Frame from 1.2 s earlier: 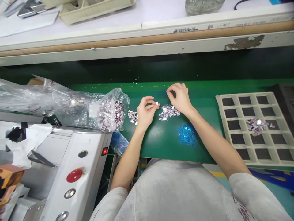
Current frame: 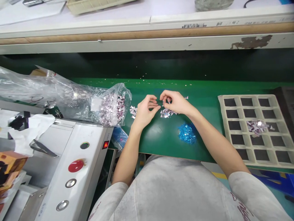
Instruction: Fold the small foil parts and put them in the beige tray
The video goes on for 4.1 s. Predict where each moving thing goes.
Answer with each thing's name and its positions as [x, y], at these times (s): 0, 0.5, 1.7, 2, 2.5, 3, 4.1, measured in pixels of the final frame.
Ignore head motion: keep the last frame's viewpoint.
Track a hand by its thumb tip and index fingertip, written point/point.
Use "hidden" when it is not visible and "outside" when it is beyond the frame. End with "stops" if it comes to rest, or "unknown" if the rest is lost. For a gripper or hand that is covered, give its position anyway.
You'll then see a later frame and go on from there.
small silver foil part: hidden hidden [150, 106] [151, 106] [151, 106] [163, 105] hidden
left hand: [159, 107]/[156, 100] [137, 109]/[140, 109] [154, 106]/[150, 107] [153, 107]/[150, 107] [154, 107]/[151, 107] [138, 110]/[138, 106] [153, 109]/[149, 109]
right hand: [166, 105]/[161, 102] [171, 91]/[167, 88] [153, 104]/[152, 106] [153, 104]/[152, 106] [153, 105]/[151, 105] [164, 109]/[160, 106] [167, 91]/[166, 92]

